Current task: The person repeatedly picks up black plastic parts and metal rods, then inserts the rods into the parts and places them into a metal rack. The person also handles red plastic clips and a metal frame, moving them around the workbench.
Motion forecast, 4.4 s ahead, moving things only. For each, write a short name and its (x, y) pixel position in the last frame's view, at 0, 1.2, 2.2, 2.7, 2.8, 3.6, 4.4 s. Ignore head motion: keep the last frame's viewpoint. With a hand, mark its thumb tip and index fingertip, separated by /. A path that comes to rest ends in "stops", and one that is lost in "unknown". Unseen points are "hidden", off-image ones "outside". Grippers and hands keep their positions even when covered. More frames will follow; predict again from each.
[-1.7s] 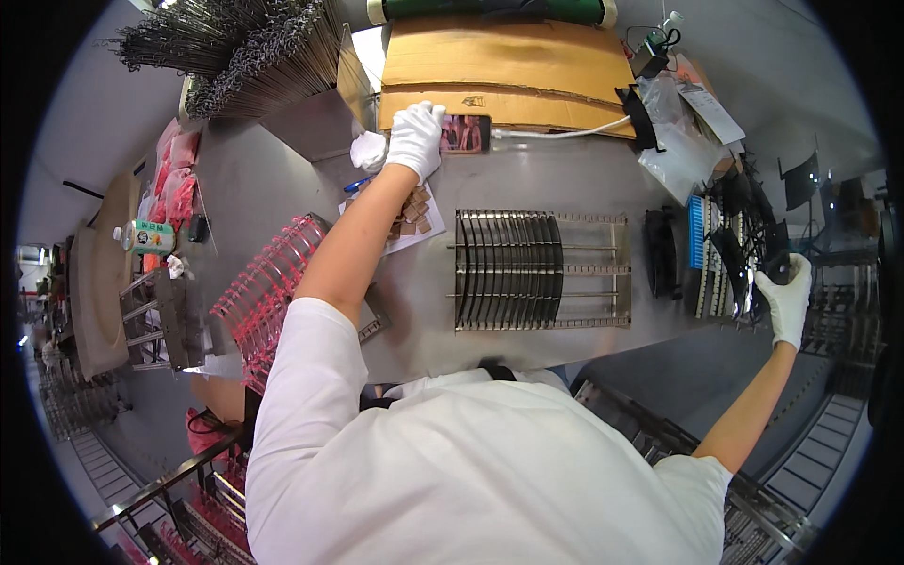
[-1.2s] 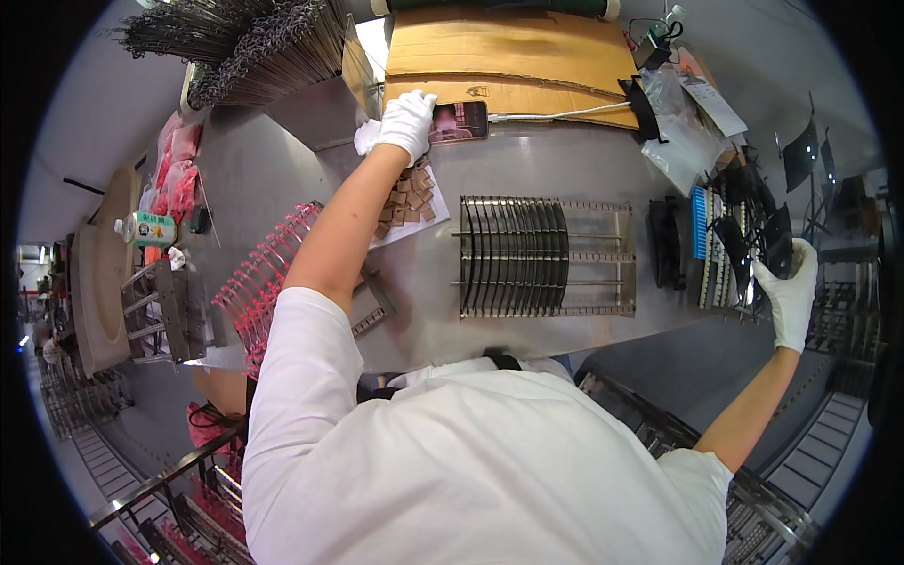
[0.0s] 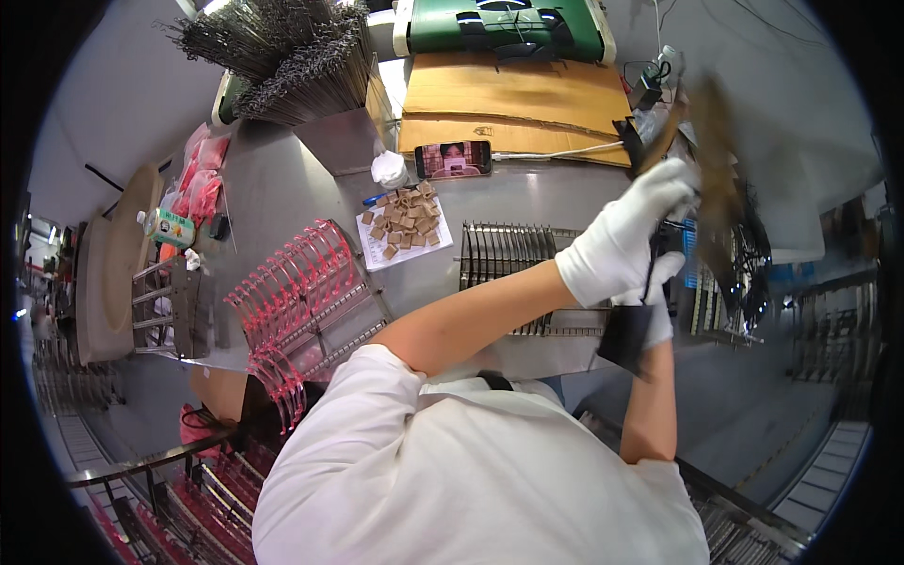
black cross-and-ring lens sprue: (670, 219) (426, 224) (391, 250) (433, 328) (387, 314) (421, 301) hidden
dark curved lens: (626, 336) (311, 299) (274, 265) (395, 209) (332, 181) (383, 185) (589, 263)
dark curved lens: (713, 155) (333, 106) (359, 131) (526, 292) (584, 229) (568, 279) hidden
dark curved lens: (661, 134) (510, 158) (553, 276) (570, 262) hidden hidden hidden
left hand: (660, 256)/(669, 186) (418, 222)/(437, 158) (356, 258)/(400, 194) (344, 247)/(475, 303) (312, 236)/(442, 294) (401, 233)/(462, 279) (166, 123)/(223, 19)
right hand: (629, 258)/(620, 232) (545, 265)/(594, 190) (549, 275)/(573, 250) (542, 299)/(535, 239) (576, 274)/(569, 236) (570, 257)/(595, 212) (589, 268)/(570, 285)

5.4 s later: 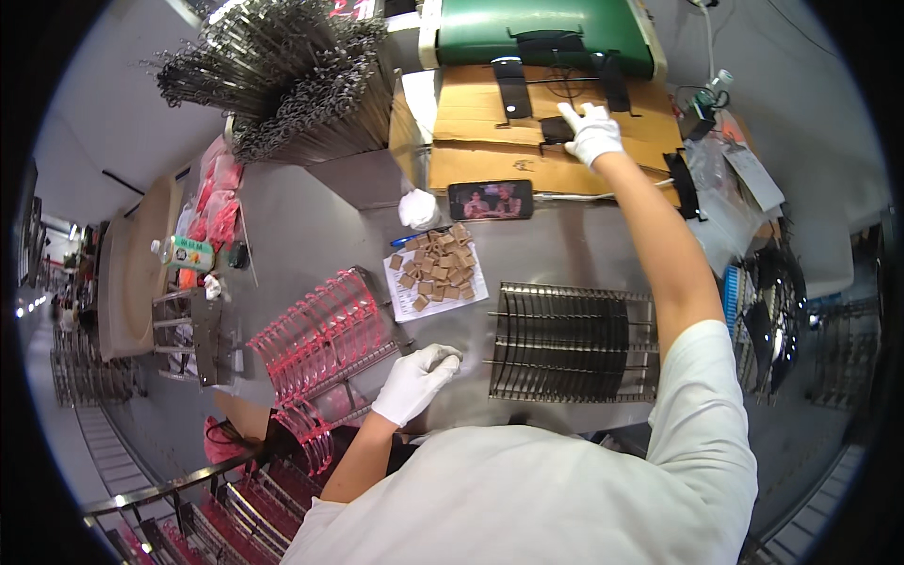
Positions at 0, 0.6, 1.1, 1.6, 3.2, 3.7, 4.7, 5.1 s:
black cross-and-ring lens sprue: (565, 82) (608, 157) (723, 399) (403, 329) (411, 340) (416, 348) (514, 436) (549, 439)
dark curved lens: (562, 130) (621, 281) (641, 323) (650, 344) (623, 354) hidden hidden hidden
dark curved lens: hidden hidden (748, 240) (534, 221) (654, 328) (625, 343) (620, 341) hidden
dark curved lens: (548, 41) (518, 63) (800, 487) (241, 212) (379, 177) (373, 194) (675, 382) (681, 416)
dark curved lens: hidden hidden (669, 542) (320, 479) (283, 413) (287, 429) (436, 323) (498, 333)
left hand: (455, 363)/(458, 358) (529, 318)/(514, 260) (707, 381)/(766, 331) (438, 397)/(384, 236) (371, 387)/(435, 252) (380, 394)/(431, 266) (438, 367)/(531, 381) (490, 322)/(560, 385)
right hand: (569, 148)/(563, 108) (638, 288)/(627, 229) (647, 369)/(661, 320) (649, 345)/(635, 322) (661, 336)/(639, 346) (624, 344)/(638, 318) (642, 331)/(624, 330) (634, 341)/(659, 304)

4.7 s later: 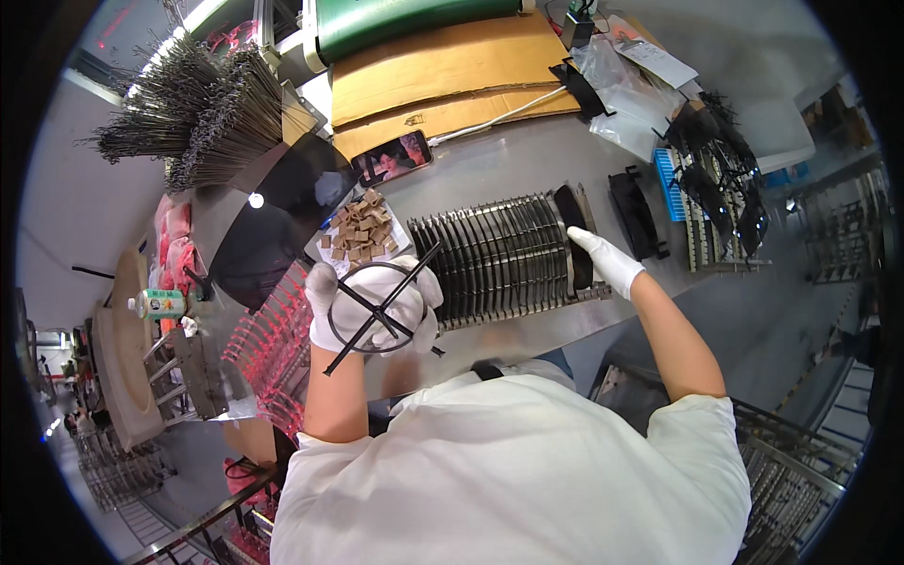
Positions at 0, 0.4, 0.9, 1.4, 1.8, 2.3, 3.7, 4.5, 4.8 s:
black cross-and-ring lens sprue: (377, 311) (413, 305) (449, 361) hidden hidden hidden hidden hidden hidden
black cross-and-ring lens sprue: hidden hidden hidden (746, 187) (746, 187) (715, 162) (407, 186) (134, 280) (486, 246)
dark curved lens: (280, 219) (327, 211) (534, 191) (584, 232) (579, 238) (566, 247) hidden hidden hidden
dark curved lens: hidden hidden hidden hidden (717, 199) (694, 189) (609, 198) (612, 207) hidden
dark curved lens: hidden hidden hidden hidden hidden hidden hidden (558, 55) (636, 210)
dark curved lens: hidden hidden hidden hidden hidden hidden hidden (551, 331) (386, 235)
left hand: (312, 272)/(434, 287) (367, 235)/(463, 283) (487, 338)/(471, 367) outside (514, 168)/(520, 115) (470, 264)/(480, 240) (492, 127)/(480, 72) (592, 217)/(584, 125) (591, 249)/(613, 142)
right hand: (572, 230)/(560, 239) (557, 236)/(577, 196) (568, 246)/(548, 194) (579, 219)/(565, 241) (572, 221)/(592, 198) (700, 219)/(714, 177) (621, 227)/(612, 180) (593, 228)/(613, 163) (617, 213)/(595, 215)

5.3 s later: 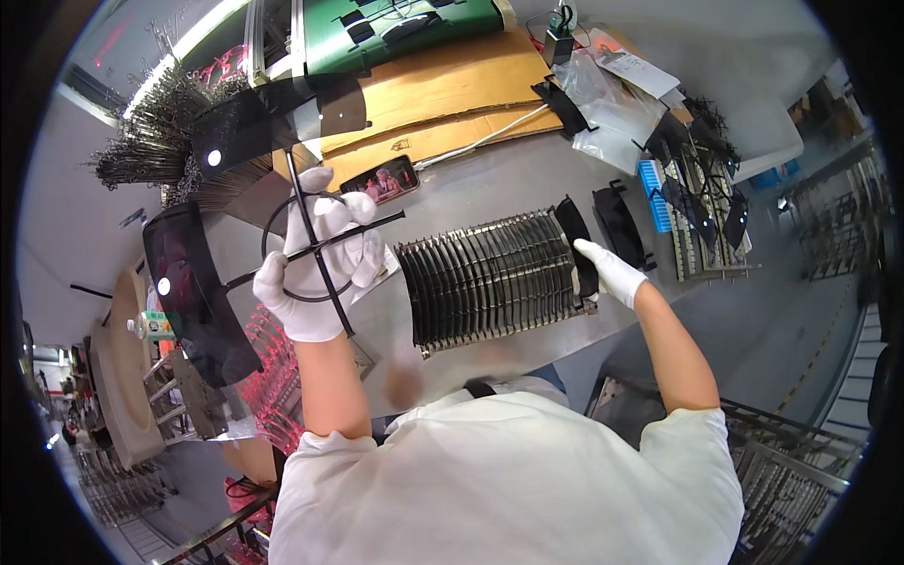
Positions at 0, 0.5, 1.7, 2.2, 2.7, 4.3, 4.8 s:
metal slotted rack: (497, 280) (497, 280) (497, 280) (497, 280) (497, 280) (510, 275) (554, 282)
black cross-and-ring lens sprue: (314, 247) (369, 273) (366, 324) (472, 353) (207, 204) hidden hidden
dark curved lens: (275, 120) (348, 142) (584, 247) (583, 254) (581, 261) hidden hidden
dark curved lens: (195, 294) (234, 287) (272, 234) (459, 236) (617, 242) (618, 230) hidden
left hand: (255, 265)/(322, 168) (310, 259)/(402, 217) (296, 287)/(414, 313) (486, 297)/(510, 347) (157, 257)/(185, 196) unknown
right hand: (575, 241)/(563, 260) (563, 250)/(584, 188) (582, 249)/(581, 246) (531, 271)/(520, 204) (613, 235)/(601, 225) (600, 319)/(591, 266) (619, 333)/(627, 324)

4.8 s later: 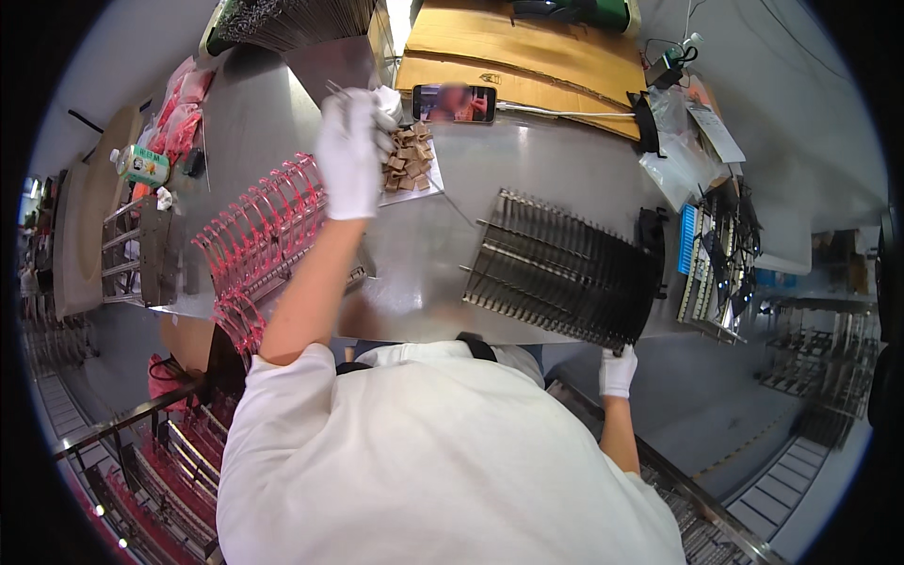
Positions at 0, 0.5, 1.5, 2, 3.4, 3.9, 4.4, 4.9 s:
thin metal rod: (410, 169) (426, 158) (443, 175) (445, 175) (487, 194) (548, 218) (572, 226) (575, 223)
left hand: (366, 97)/(376, 106) (423, 146)/(429, 150) (437, 158)/(438, 158) (441, 166)/(442, 166) (473, 174)/(475, 188) (514, 206)/(490, 183) (515, 216)/(492, 183) (517, 220)/(504, 189)
right hand: (606, 342)/(615, 337) (643, 270)/(652, 239) (536, 263)/(523, 214) (546, 265)/(533, 209) (611, 287)/(604, 238) (625, 276)/(627, 232) (640, 260)/(641, 240) (623, 240)/(631, 259)

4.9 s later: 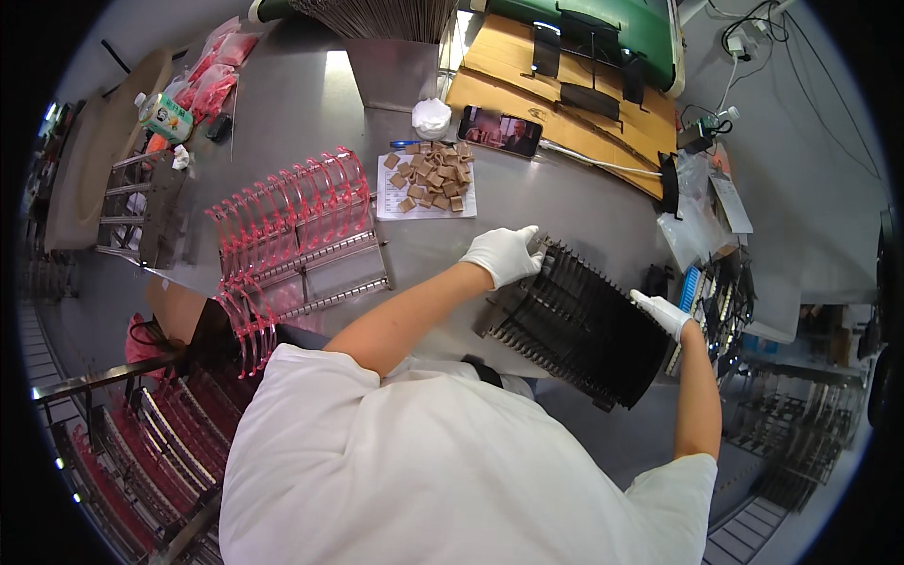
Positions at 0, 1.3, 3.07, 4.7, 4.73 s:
metal slotted rack: (576, 322) (551, 324) (545, 298) (558, 313) (558, 313)
left hand: (540, 257)/(530, 224) (505, 252)/(496, 246) unknown
right hand: (631, 291)/(633, 309) (665, 339)/(660, 324) (586, 375)/(592, 372) (607, 330)/(609, 309) (590, 338)/(590, 312)

